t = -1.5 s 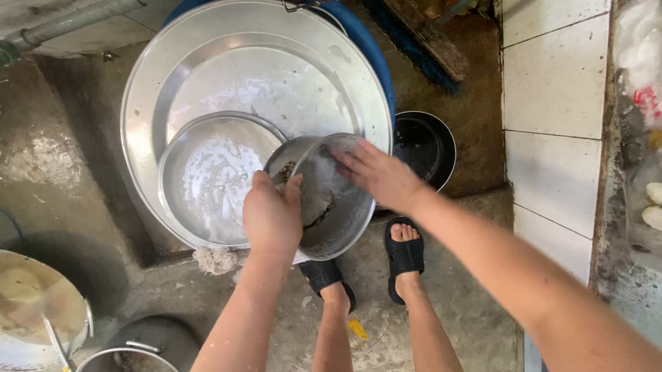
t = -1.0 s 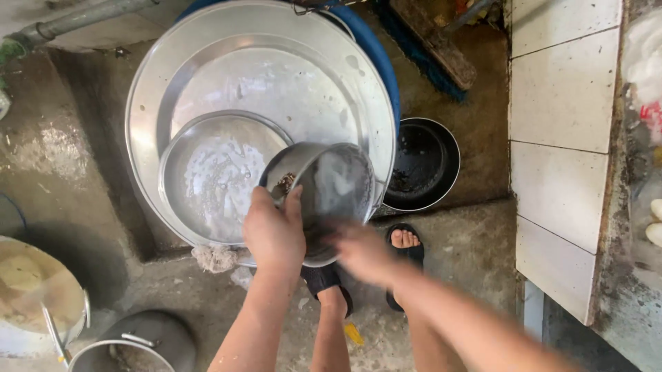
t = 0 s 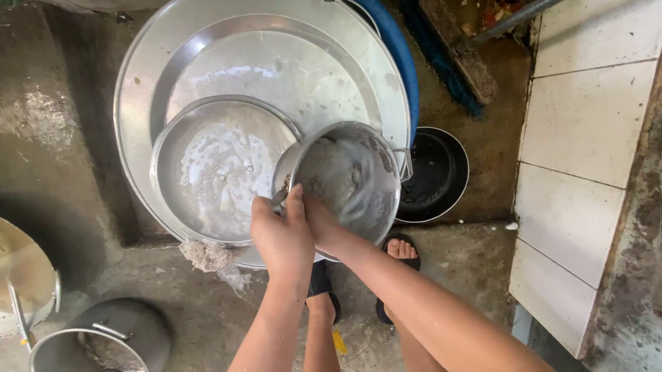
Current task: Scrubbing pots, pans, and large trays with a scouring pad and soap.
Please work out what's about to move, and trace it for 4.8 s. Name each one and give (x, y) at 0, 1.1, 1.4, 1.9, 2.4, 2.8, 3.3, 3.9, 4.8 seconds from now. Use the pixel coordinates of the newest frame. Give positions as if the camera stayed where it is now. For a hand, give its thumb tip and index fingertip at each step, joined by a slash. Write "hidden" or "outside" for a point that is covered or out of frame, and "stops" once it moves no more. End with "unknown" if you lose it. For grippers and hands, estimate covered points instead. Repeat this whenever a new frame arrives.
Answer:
small aluminium pot with burnt bottom: (338, 186) (324, 186) (331, 182) (327, 164) (311, 163) (319, 180) (323, 197) (324, 212) (337, 207)
grey scouring pad: hidden hidden (327, 216) (307, 192) (303, 213) (314, 202) (326, 190) (329, 169) hidden
left hand: (297, 188)/(283, 214) (286, 176)/(285, 193) (288, 166)/(273, 188) (314, 243)/(325, 238) (266, 216)/(288, 219) (286, 185)/(279, 198) (297, 185)/(278, 193) (305, 191)/(285, 203) (315, 198)/(300, 215)
right hand: (286, 205)/(284, 192) (301, 211)/(293, 198) (355, 230)/(337, 217) (272, 196)/(283, 194) (307, 224)/(308, 216) (317, 243)/(309, 227) (318, 218)/(326, 179) (345, 184)/(325, 168) (331, 178)/(300, 186)

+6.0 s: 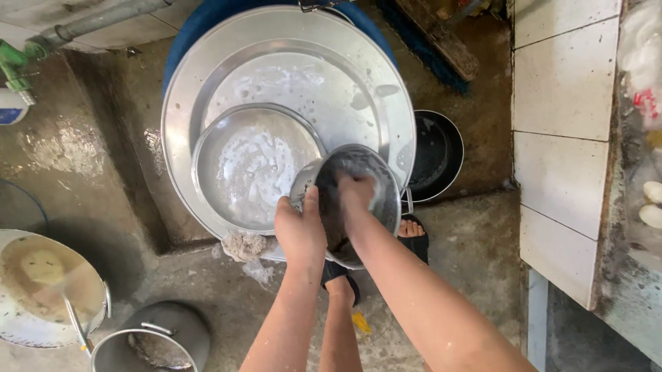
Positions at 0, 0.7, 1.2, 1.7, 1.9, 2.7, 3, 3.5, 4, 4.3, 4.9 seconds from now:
small aluminium pot with burnt bottom: (348, 204) (349, 203) (332, 190) (329, 188) (339, 204) (336, 206) (340, 212) (339, 206) (340, 202) (333, 206) (237, 294)
grey scouring pad: hidden (331, 216) (308, 186) (346, 182) (360, 181) (351, 208) (313, 191) (320, 179) (323, 179) (304, 227) (251, 358)
left hand: (312, 189)/(304, 200) (309, 185)/(298, 196) (291, 189)/(291, 202) (306, 197)/(293, 201) (311, 213)/(295, 210) (285, 204)/(289, 223) (290, 201)/(290, 211) (290, 203)/(295, 220) (294, 201)/(300, 216) (289, 214)/(299, 221) (209, 344)/(226, 350)
right hand: (336, 171)/(348, 177) (313, 231)/(305, 219) (301, 193)/(296, 188) (305, 217)/(297, 213) (371, 196)/(368, 190) (320, 200)/(317, 191) (337, 192)/(320, 184) (325, 188)/(320, 173) (318, 189)/(317, 180) (319, 233)/(319, 214) outside/(245, 354)

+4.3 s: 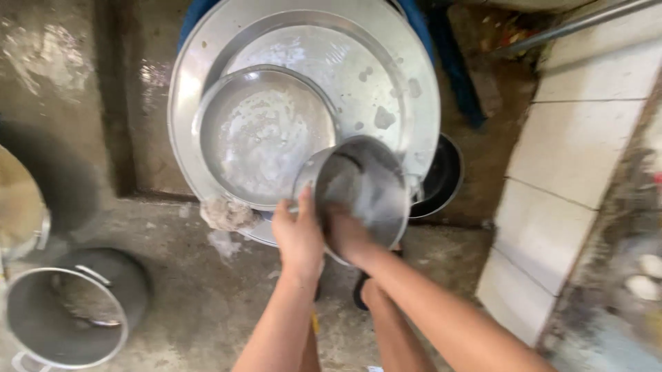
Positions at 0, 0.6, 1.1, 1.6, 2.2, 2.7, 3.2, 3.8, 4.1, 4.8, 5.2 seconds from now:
small aluminium pot with burnt bottom: (352, 196) (255, 239) outside (74, 353) outside outside outside outside outside (121, 309) (89, 345)
grey scouring pad: (307, 210) (219, 336) outside outside outside outside outside outside outside outside (5, 341)
left hand: (305, 190)/(308, 201) (164, 309)/(184, 322) outside outside outside outside outside outside outside outside/(156, 343) outside
right hand: (314, 220)/(316, 202) (228, 363)/(209, 330) outside outside/(20, 348) outside outside outside outside outside outside outside

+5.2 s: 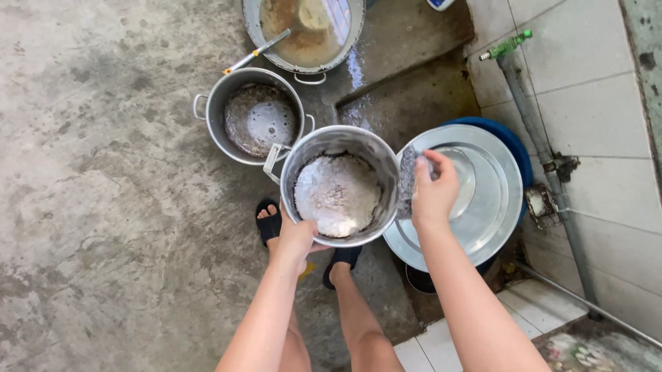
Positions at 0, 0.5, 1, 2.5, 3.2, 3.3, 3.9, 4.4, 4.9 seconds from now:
small aluminium pot with burnt bottom: (339, 186) (284, 192) (231, 114) (157, 83) stops
large two-handled aluminium pot: (255, 116) (255, 116) hidden (246, 117) (209, 148) (210, 147) (218, 145) (212, 139) (213, 136)
grey scouring pad: (410, 182) (355, 202) (297, 155) (310, 173) (238, 136) (241, 139) hidden hidden (255, 164)
left hand: (316, 230)/(292, 189) (251, 227)/(233, 187) (196, 164)/(194, 163) (276, 180)/(284, 190) (217, 198)/(216, 213) (216, 198)/(214, 213) (212, 196)/(211, 210) (201, 182)/(200, 199) (205, 176)/(202, 190)
right hand: (417, 161)/(423, 153) (328, 173)/(355, 167) (282, 133)/(286, 132) (297, 152)/(301, 155) (253, 152)/(231, 135) (258, 158)/(237, 145) (217, 207)/(218, 201) (212, 204)/(206, 205) (239, 185)/(248, 154)

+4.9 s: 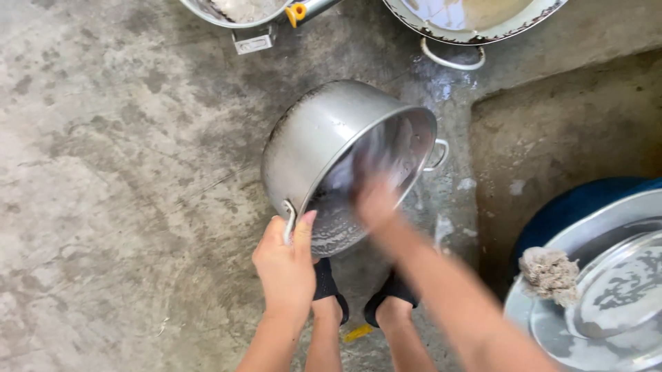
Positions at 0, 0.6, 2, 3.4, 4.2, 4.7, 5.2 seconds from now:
large two-handled aluminium pot: (348, 166) (351, 164) (371, 168) (376, 194) (390, 199) (390, 207) (376, 179)
grey scouring pad: (367, 167) (317, 212) (378, 187) (371, 204) hidden hidden (332, 195)
left hand: (309, 216)/(299, 237) (304, 201)/(293, 233) (333, 183)/(307, 206) (346, 192)/(349, 191) (328, 228)/(318, 254) (341, 221)/(321, 245) (335, 198)/(314, 226)
right hand: (337, 193)/(360, 150) (317, 220)/(315, 212) (380, 205)/(365, 189) (368, 220)/(362, 208) (320, 224)/(314, 209) (332, 201)/(318, 198) (321, 202)/(307, 195)

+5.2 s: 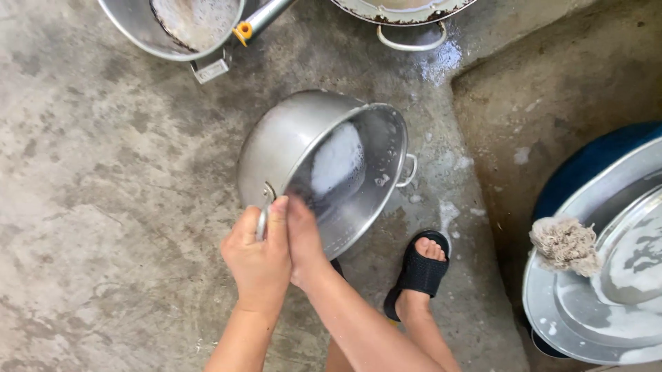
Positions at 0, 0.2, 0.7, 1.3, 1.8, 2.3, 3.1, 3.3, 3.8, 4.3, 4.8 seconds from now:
large two-handled aluminium pot: (323, 174) (320, 176) (315, 171) (317, 165) (310, 174) (301, 171) (307, 153) (310, 158) (318, 188) (319, 183) (321, 178)
grey scouring pad: (298, 198) (329, 206) hidden hidden (334, 173) (321, 216) (299, 210) (293, 208) (302, 227) (294, 230) (303, 232)
left hand: (283, 202)/(269, 234) (288, 203)/(274, 232) (286, 204)/(280, 223) (298, 184)/(281, 219) (276, 181)/(262, 219) (254, 170)/(247, 208) (272, 242)/(299, 234) (265, 232)/(277, 252) (272, 238)/(275, 271) (275, 224)/(275, 254) (280, 205)/(272, 238)
right hand: (287, 207)/(272, 203) (332, 220)/(329, 218) (276, 199)/(265, 211) (286, 211)/(289, 204) (333, 197)/(329, 185) (334, 231)/(322, 221) (259, 229)/(263, 206) (309, 215)/(304, 210) (321, 233)/(311, 228) (307, 250)/(292, 235) (317, 250)/(300, 235)

